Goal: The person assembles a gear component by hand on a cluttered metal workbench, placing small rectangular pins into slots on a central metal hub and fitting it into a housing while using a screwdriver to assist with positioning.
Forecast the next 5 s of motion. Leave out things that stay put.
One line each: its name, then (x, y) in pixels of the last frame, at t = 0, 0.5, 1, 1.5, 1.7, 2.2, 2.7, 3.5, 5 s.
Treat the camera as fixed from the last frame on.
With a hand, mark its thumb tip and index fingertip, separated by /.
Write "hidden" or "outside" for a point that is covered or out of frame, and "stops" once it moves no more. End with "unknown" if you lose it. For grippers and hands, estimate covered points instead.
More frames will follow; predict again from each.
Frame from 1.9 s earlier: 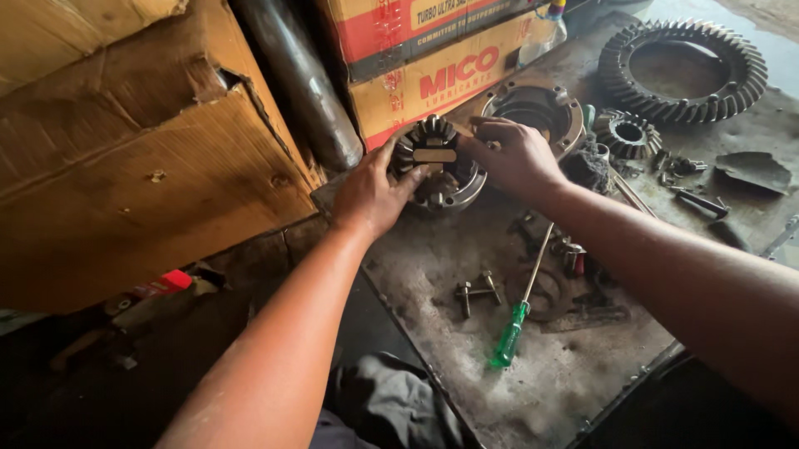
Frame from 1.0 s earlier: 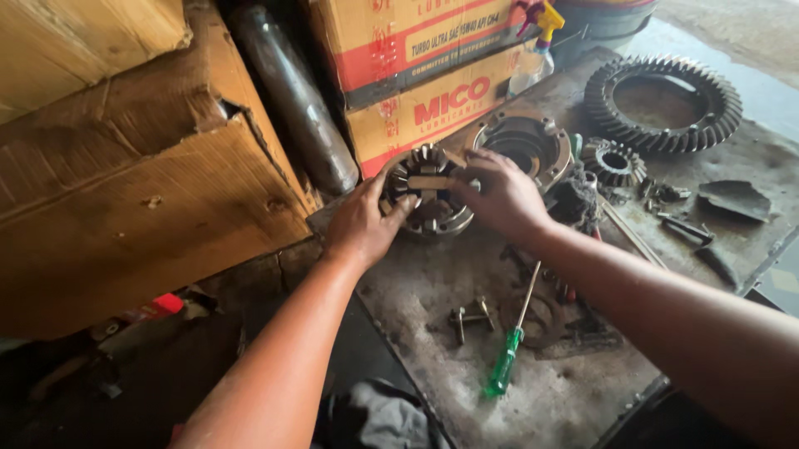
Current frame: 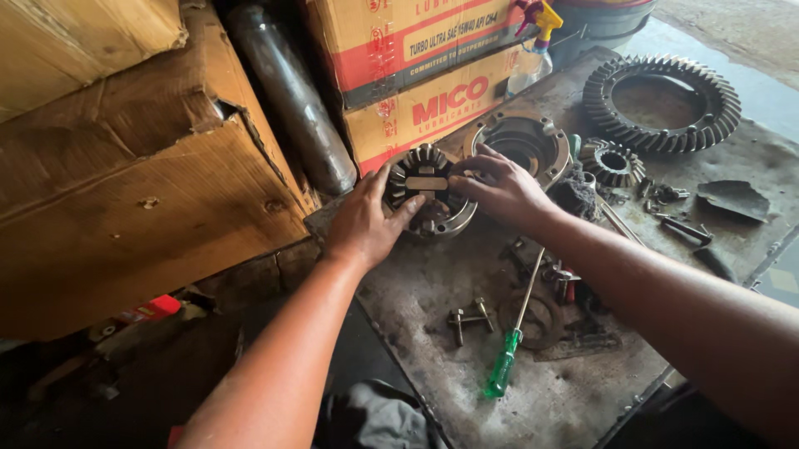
right hand: (455, 184)/(455, 168) (441, 194)/(454, 153) (449, 190)/(458, 172) (453, 181)/(465, 168) (447, 194)/(461, 186) (452, 185)/(462, 164) (455, 181)/(465, 162) (452, 194)/(461, 166) (448, 200)/(454, 167)

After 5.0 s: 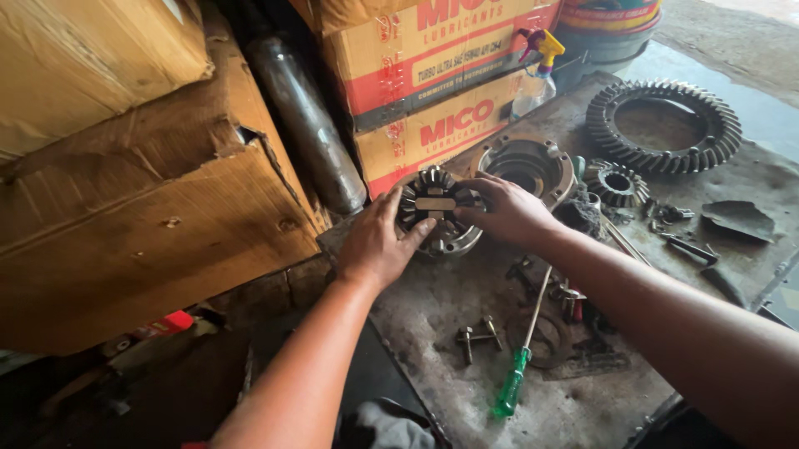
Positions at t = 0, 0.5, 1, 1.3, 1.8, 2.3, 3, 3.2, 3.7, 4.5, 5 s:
left hand: (433, 222)/(393, 183) (433, 221)/(394, 181) (429, 225)/(392, 182) (431, 229)/(395, 179) (434, 227)/(394, 180) (430, 230)/(392, 186) (428, 232)/(391, 191) (424, 227)/(392, 191) (420, 223)/(395, 192) (412, 227)/(389, 198) (413, 227)/(391, 199)
right hand: (458, 215)/(463, 183) (459, 202)/(466, 186) (461, 200)/(466, 186) (456, 200)/(467, 194) (457, 212)/(465, 198) (459, 210)/(465, 191) (459, 214)/(466, 181) (460, 208)/(466, 190) (456, 237)/(461, 226) (462, 224)/(465, 213) (465, 216)/(463, 198)

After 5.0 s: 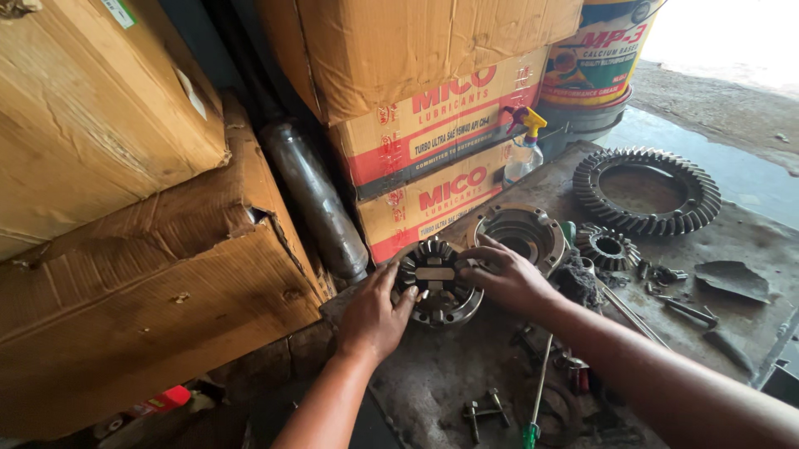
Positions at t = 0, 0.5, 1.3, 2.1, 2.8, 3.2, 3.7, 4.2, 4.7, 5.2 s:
right hand: (464, 275)/(461, 257) (461, 275)/(463, 253) (463, 284)/(457, 262) (468, 274)/(469, 248) (456, 274)/(460, 258) (459, 269)/(458, 259) (459, 276)/(460, 263) (459, 274)/(464, 251) (459, 295)/(464, 285) (461, 277)/(462, 266)

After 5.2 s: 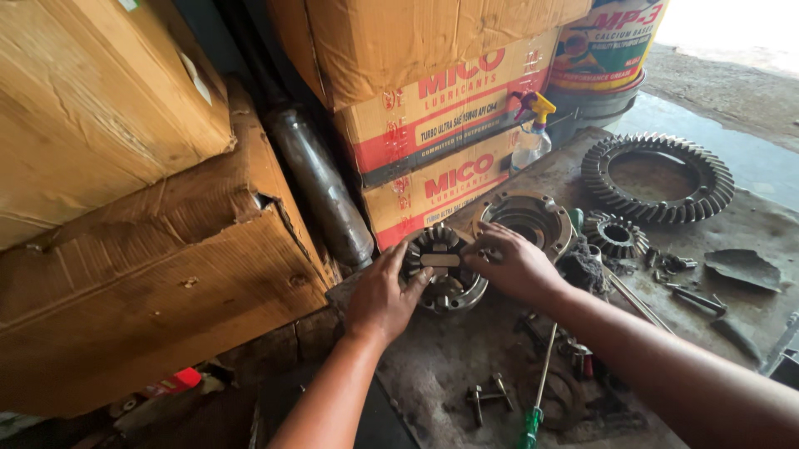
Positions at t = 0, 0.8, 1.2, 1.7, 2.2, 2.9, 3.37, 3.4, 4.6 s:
right hand: (468, 261)/(469, 250) (463, 280)/(465, 269) (468, 261)/(471, 246) (468, 260)/(473, 245) (478, 287)/(473, 272) (474, 280)/(471, 259) (466, 262)/(467, 244) (466, 261)/(468, 245) (469, 272)/(464, 248)

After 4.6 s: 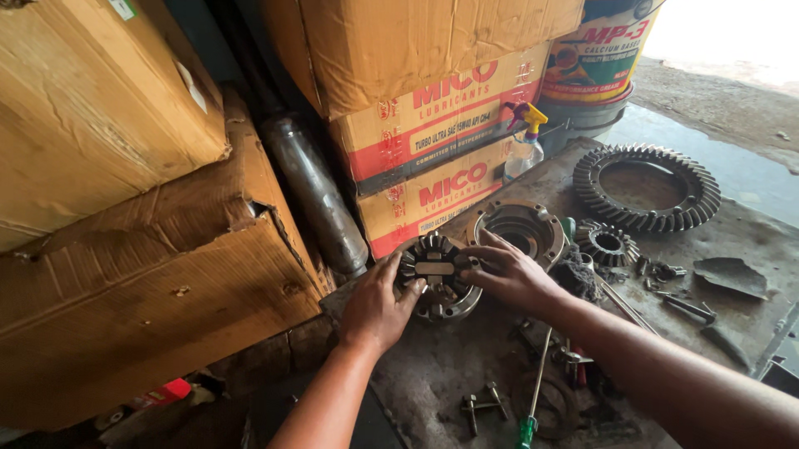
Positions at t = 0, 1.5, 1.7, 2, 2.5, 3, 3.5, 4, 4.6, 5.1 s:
left hand: (423, 279)/(394, 247) (422, 281)/(396, 247) (420, 279)/(396, 248) (422, 279)/(396, 249) (421, 276)/(397, 245) (430, 299)/(398, 243) (432, 289)/(396, 244) (431, 286)/(399, 243) (435, 280)/(397, 237) (433, 276)/(400, 232)
right hand: (465, 279)/(460, 255) (457, 282)/(457, 242) (444, 311)/(441, 271) (439, 326)/(434, 275) (438, 321)/(430, 273) (455, 301)/(455, 245) (460, 277)/(460, 249) (465, 296)/(465, 282) (467, 261)/(467, 234) (466, 251)/(469, 233)

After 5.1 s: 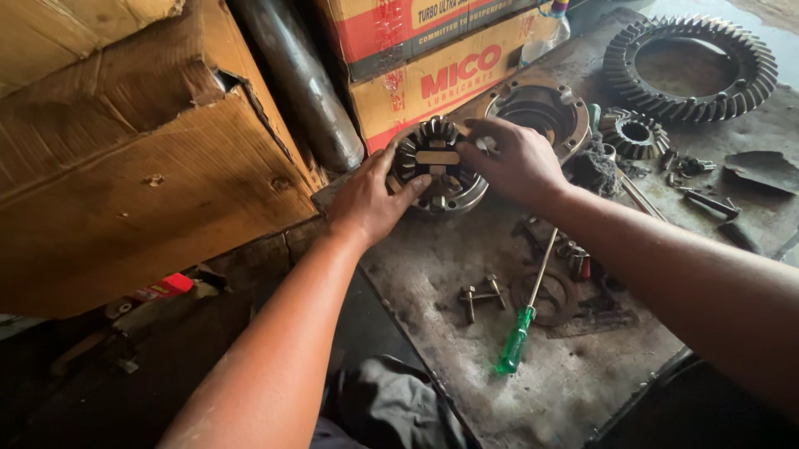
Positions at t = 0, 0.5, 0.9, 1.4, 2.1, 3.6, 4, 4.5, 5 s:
right hand: (465, 153)/(471, 135) (466, 164)/(466, 140) (465, 156)/(470, 127) (464, 181)/(466, 165) (460, 191)/(468, 178) (472, 200)/(467, 181) (467, 161)/(467, 141) (461, 167)/(463, 138) (466, 192)/(466, 175)

